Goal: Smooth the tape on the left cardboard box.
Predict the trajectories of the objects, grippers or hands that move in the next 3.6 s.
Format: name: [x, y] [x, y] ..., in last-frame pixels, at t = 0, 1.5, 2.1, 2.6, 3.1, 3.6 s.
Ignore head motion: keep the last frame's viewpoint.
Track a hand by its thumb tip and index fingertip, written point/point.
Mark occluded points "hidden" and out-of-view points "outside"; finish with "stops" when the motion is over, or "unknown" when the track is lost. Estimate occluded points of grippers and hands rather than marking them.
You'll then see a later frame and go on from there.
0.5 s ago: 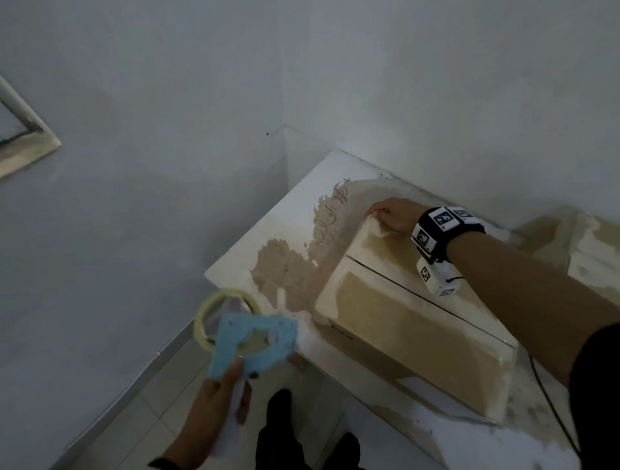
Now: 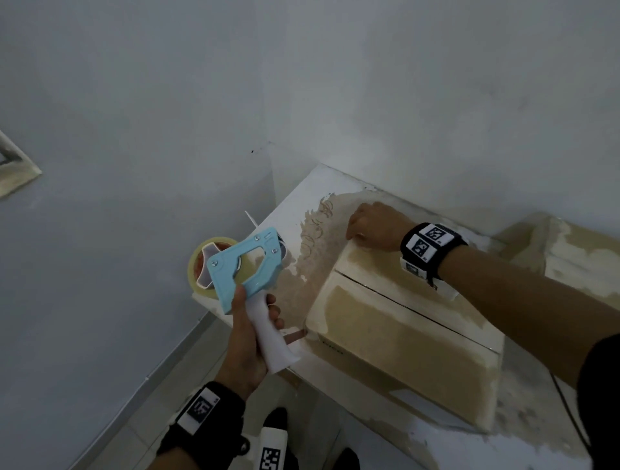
blue tape dispenser with white handle: [242, 281] [238, 269] [217, 256] [240, 253] [259, 249] [271, 282]
cardboard box with dark center seam: [407, 329] [415, 319] [414, 317] [409, 319] stops
left hand: [245, 286]/[273, 302] [238, 277]/[267, 286] [224, 269]/[249, 280] [237, 264]/[266, 276] [259, 263]/[286, 274] [271, 279]/[284, 303]
right hand: [356, 235]/[348, 237] [306, 324]/[305, 318] [308, 332]/[304, 323] [325, 278]/[317, 275] [371, 224]/[381, 241] [381, 230]/[384, 232]

